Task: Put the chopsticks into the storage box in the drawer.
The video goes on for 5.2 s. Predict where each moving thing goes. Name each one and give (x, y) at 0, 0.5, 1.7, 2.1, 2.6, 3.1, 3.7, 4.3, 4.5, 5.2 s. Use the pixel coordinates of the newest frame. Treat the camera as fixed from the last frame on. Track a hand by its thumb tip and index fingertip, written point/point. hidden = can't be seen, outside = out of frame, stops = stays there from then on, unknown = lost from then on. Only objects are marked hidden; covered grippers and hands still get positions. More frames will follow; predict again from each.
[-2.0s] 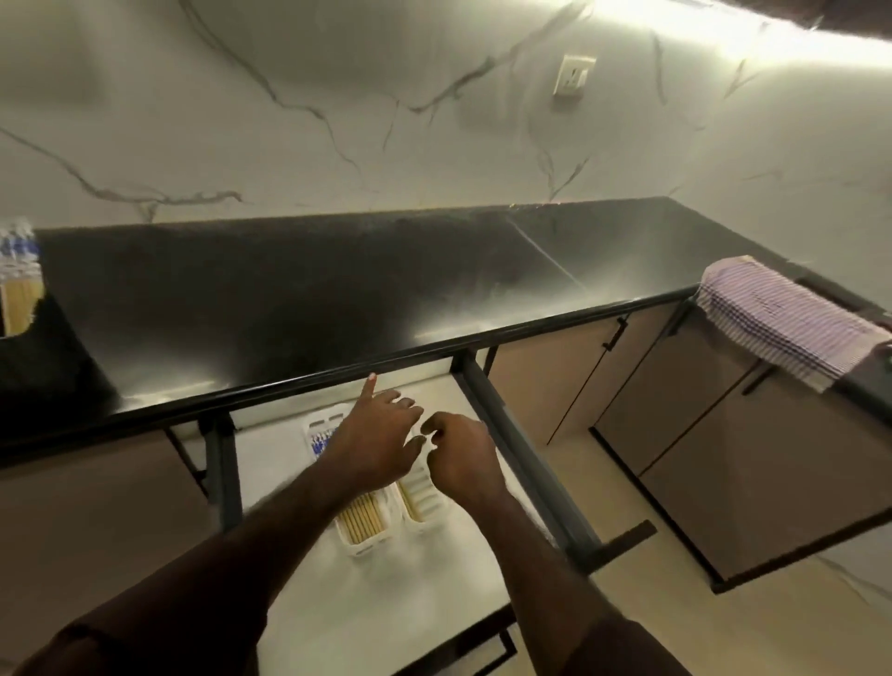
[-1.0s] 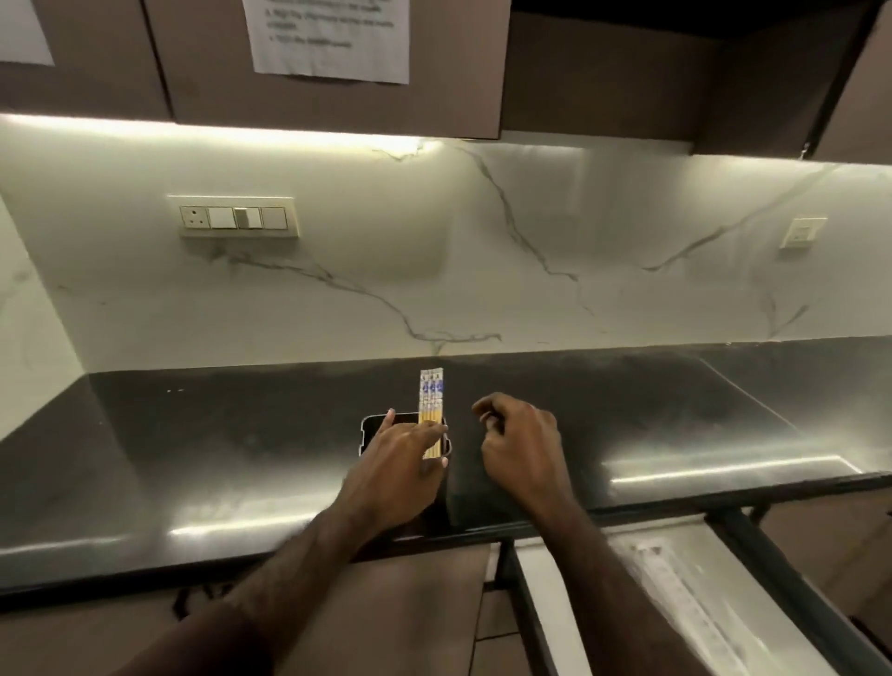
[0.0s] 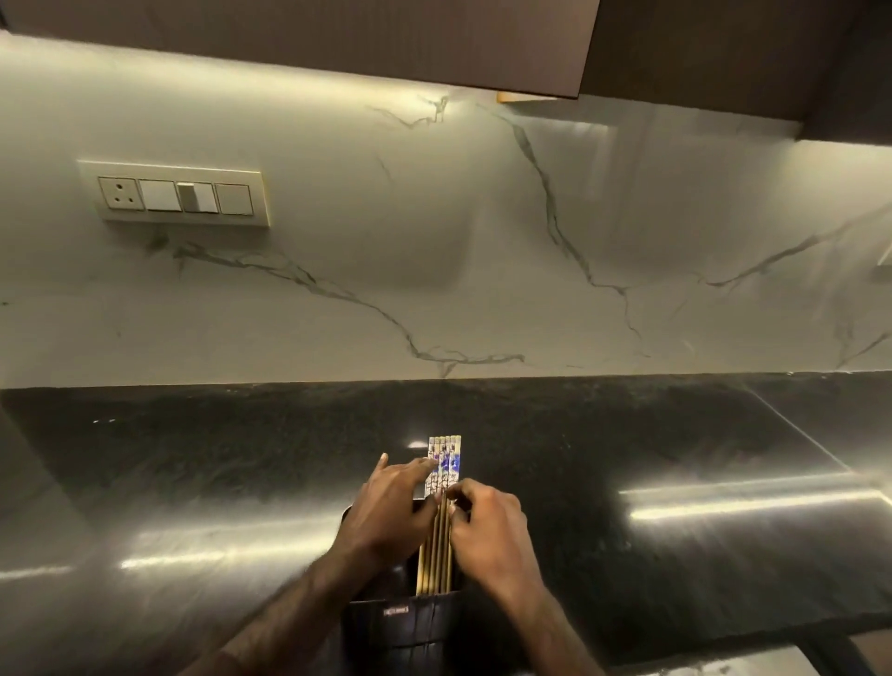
bunch of wooden chopsticks with blue-patterned tops: (432, 516) (432, 518) (418, 497) (429, 425) (431, 431) (438, 583) outside outside outside outside
left hand: (440, 488)/(441, 445) (440, 472)/(414, 419) (430, 444)/(434, 414) (439, 370)/(434, 339) (439, 356)/(430, 318) (444, 494)/(440, 437) outside outside outside outside
right hand: (451, 501)/(440, 487) (441, 500)/(435, 484) (418, 500)/(418, 480) (418, 481)/(415, 473) (428, 507)/(421, 499) outside/(426, 673) outside outside outside outside

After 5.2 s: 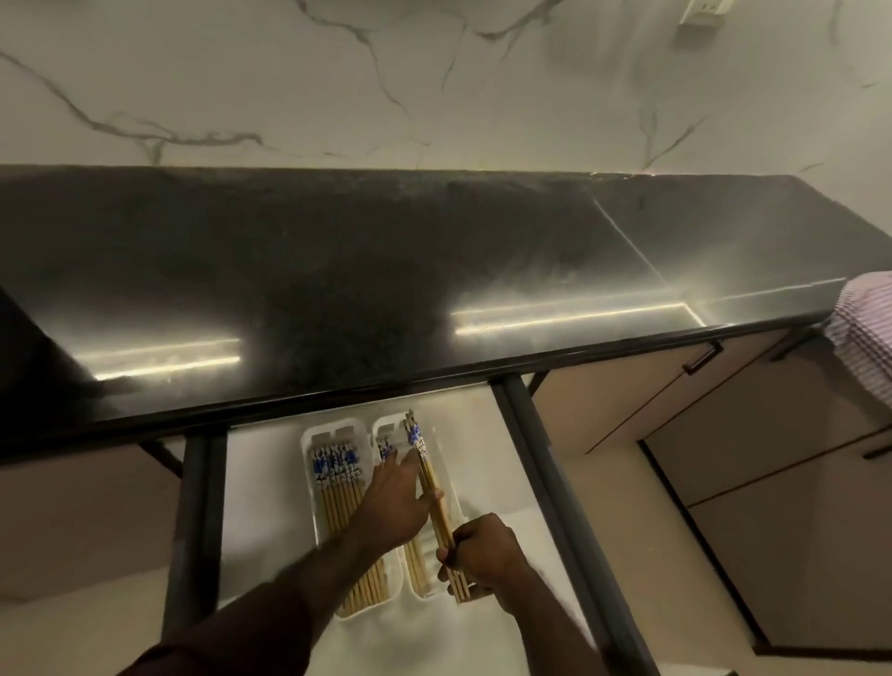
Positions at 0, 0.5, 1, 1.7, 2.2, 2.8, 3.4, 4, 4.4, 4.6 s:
bunch of wooden chopsticks with blue-patterned tops: (436, 507) (422, 514) (414, 516) stops
left hand: (443, 486)/(427, 453) (430, 500)/(419, 457) (415, 513)/(409, 490) (424, 505)/(439, 474) (367, 445)/(376, 395) unknown
right hand: (443, 552)/(442, 563) (430, 540)/(438, 537) (432, 533)/(431, 526) (440, 533)/(442, 521) (396, 481)/(405, 454) outside outside outside outside outside

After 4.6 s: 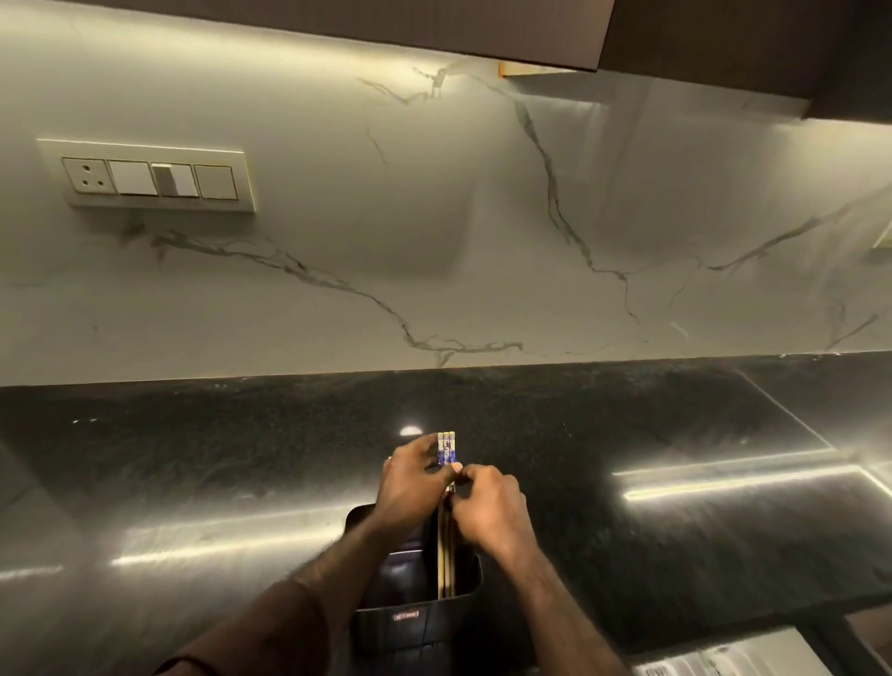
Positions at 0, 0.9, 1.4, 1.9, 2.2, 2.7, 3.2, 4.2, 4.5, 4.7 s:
bunch of wooden chopsticks with blue-patterned tops: (446, 516) (419, 444) (434, 533) outside outside outside outside outside outside outside
left hand: (460, 470)/(448, 435) (439, 382)/(431, 347) (438, 423)/(426, 369) outside/(824, 624) outside outside outside outside outside outside
right hand: (455, 489)/(451, 480) (408, 495)/(403, 483) (449, 639)/(435, 610) outside outside outside outside outside outside outside

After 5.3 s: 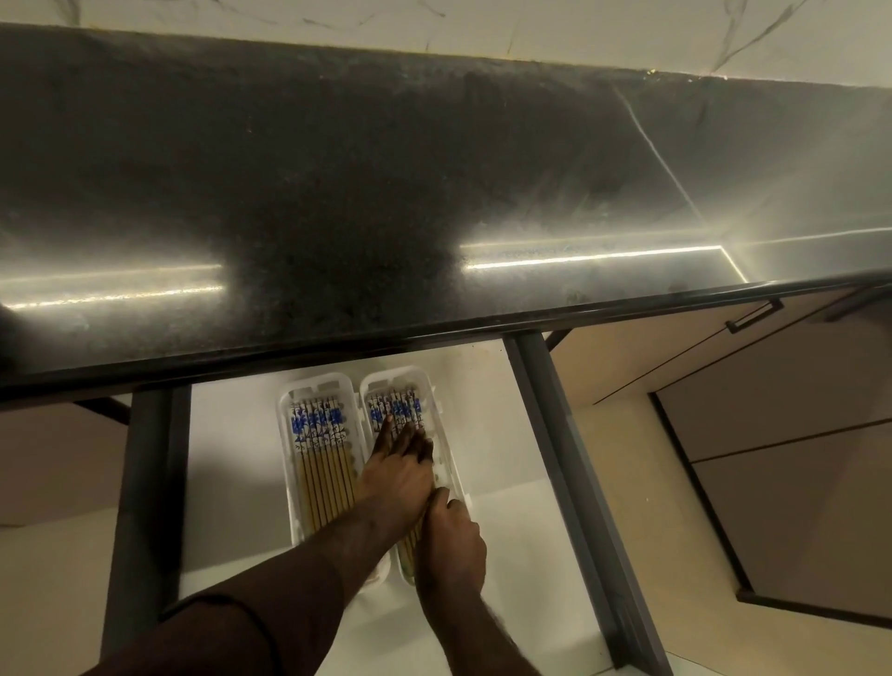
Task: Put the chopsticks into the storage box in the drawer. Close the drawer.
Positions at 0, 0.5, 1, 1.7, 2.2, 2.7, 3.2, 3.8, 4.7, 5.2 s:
kitchen drawer with black handle: (376, 530) (376, 530) (376, 530) (376, 530) (376, 530) (387, 526) (381, 505) (364, 429) (362, 367) (362, 373)
left hand: (444, 479)/(431, 427) (423, 473)/(429, 423) (420, 489)/(435, 431) outside/(381, 631) outside outside outside outside (276, 539)/(211, 475) (216, 479)/(135, 426)
right hand: (419, 512)/(435, 485) (421, 538)/(429, 507) (420, 556)/(438, 523) outside outside outside outside outside/(408, 671) (381, 474)/(382, 461) (375, 411)/(368, 392)

